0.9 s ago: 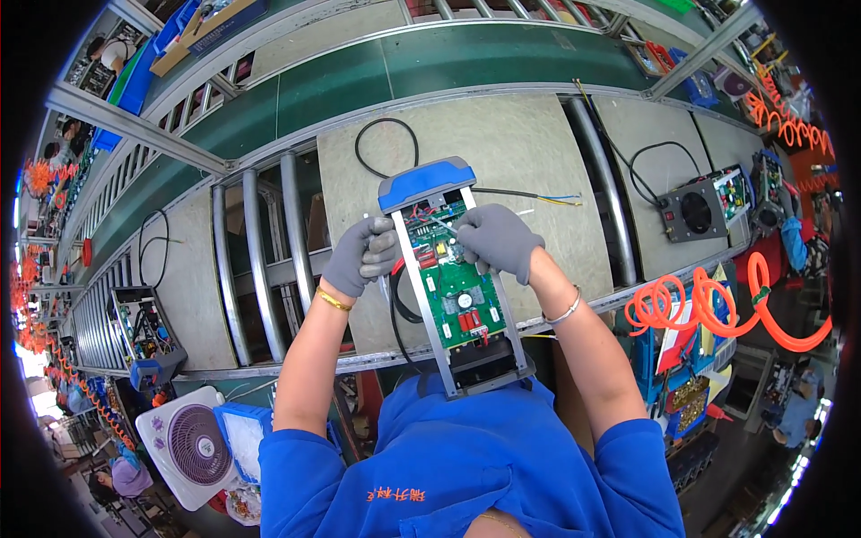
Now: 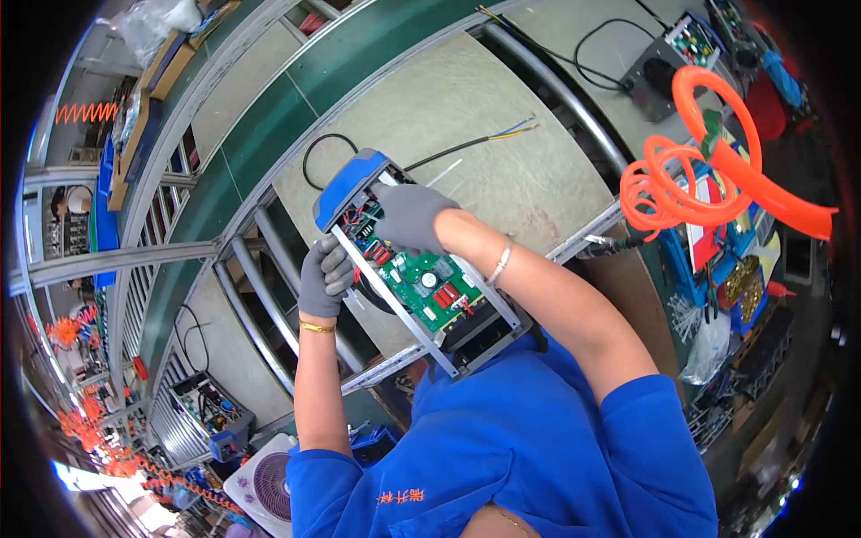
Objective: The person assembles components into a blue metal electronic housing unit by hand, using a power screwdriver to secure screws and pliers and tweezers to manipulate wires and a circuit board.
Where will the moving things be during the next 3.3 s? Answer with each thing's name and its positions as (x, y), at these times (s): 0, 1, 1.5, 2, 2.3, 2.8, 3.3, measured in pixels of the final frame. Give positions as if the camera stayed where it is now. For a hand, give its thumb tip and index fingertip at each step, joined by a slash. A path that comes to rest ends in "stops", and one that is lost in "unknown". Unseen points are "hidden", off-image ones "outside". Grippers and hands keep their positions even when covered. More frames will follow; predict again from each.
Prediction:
left hand: (329, 239)/(324, 256) (341, 234)/(337, 253) (344, 232)/(341, 243) stops
right hand: (388, 228)/(388, 215) (417, 204)/(420, 208) (385, 199)/(384, 189) (385, 192)/(381, 192) (409, 196)/(403, 198) (435, 206)/(424, 210) (444, 213)/(431, 217)

